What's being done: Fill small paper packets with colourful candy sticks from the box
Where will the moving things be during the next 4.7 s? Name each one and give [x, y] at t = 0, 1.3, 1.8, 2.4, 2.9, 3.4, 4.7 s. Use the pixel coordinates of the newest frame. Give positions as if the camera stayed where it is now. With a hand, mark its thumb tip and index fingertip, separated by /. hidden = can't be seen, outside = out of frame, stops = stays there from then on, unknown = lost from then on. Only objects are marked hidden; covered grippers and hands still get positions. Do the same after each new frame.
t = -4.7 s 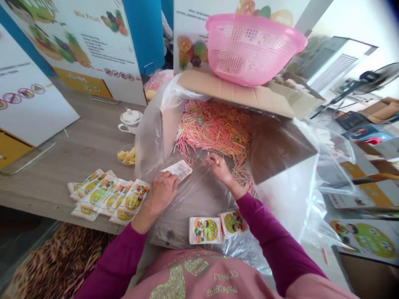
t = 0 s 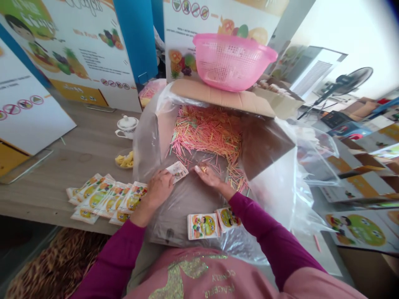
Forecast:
small printed paper packet: [176, 172] [155, 196] [139, 198] stops
small printed paper packet: hidden [172, 172] [172, 172] [172, 172] [172, 172] [175, 171] [183, 172]
bunch of candy sticks: hidden hidden hidden hidden [215, 121] [210, 115] [193, 165]
left hand: [172, 177]/[174, 182] [155, 196]/[156, 198] [136, 203]/[133, 189] [172, 186]/[176, 179] [171, 179]/[175, 183] [173, 177]/[176, 179] [187, 179]/[183, 180]
right hand: [193, 165]/[191, 173] [179, 123]/[179, 126] unknown

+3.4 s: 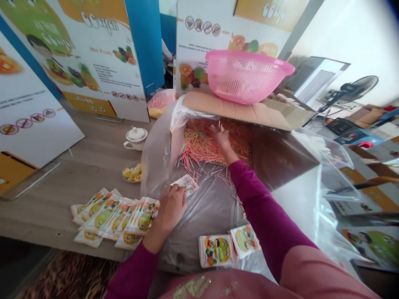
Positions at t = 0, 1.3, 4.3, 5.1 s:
small printed paper packet: [185, 185] [196, 190] [151, 218] [151, 218]
bunch of candy sticks: [221, 127] [209, 184] hidden hidden
left hand: [183, 192]/[185, 194] [200, 197]/[195, 197] [181, 201]/[185, 196] [182, 193]/[186, 193]
right hand: [210, 126]/[211, 131] [202, 185]/[184, 188] unknown

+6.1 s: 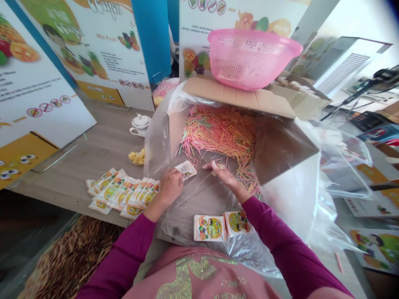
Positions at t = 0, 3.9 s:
small printed paper packet: [185, 171] [151, 200]

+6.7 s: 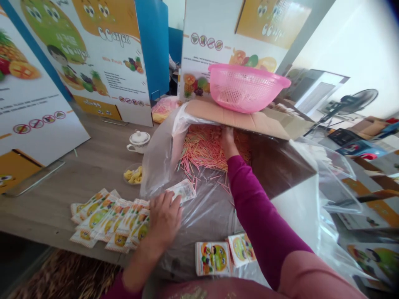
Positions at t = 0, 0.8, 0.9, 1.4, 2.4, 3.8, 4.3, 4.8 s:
small printed paper packet: [182, 192] [182, 192] [182, 192] [194, 191] [199, 200] [207, 199] [200, 222] [195, 221]
bunch of candy sticks: hidden [215, 186] [214, 189] [221, 177] [215, 190] hidden hidden hidden
left hand: [178, 205]/[182, 199] [181, 195]/[184, 198] [181, 198]/[184, 200] [193, 196]/[189, 200] [198, 207]/[194, 204] [209, 202]/[206, 199] [210, 225]/[208, 224] [195, 227]/[193, 218]
right hand: [217, 121]/[214, 126] [205, 184]/[204, 192] [205, 187]/[203, 191] [224, 163]/[204, 164] [212, 182]/[189, 195] [225, 188]/[208, 176] [198, 222]/[182, 212] unknown

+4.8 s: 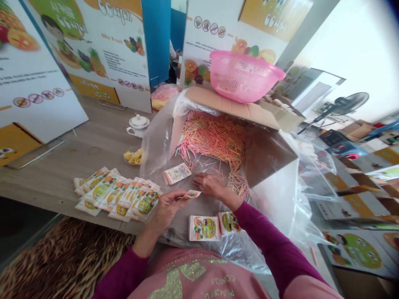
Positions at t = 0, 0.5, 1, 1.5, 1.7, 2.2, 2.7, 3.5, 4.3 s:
small printed paper packet: [190, 195] [194, 203] [183, 200] [183, 200] [182, 202] [185, 202] [192, 200] [193, 199] [186, 203]
single candy stick: hidden hidden [198, 179] [193, 189] [196, 184] [204, 169] hidden hidden hidden
left hand: [190, 200]/[188, 194] [190, 207]/[191, 204] [181, 204]/[180, 200] [180, 204]/[181, 202] [179, 207]/[180, 203] [181, 206]/[182, 203] [187, 205]/[187, 202] [193, 206]/[195, 205] [191, 207]/[191, 205]

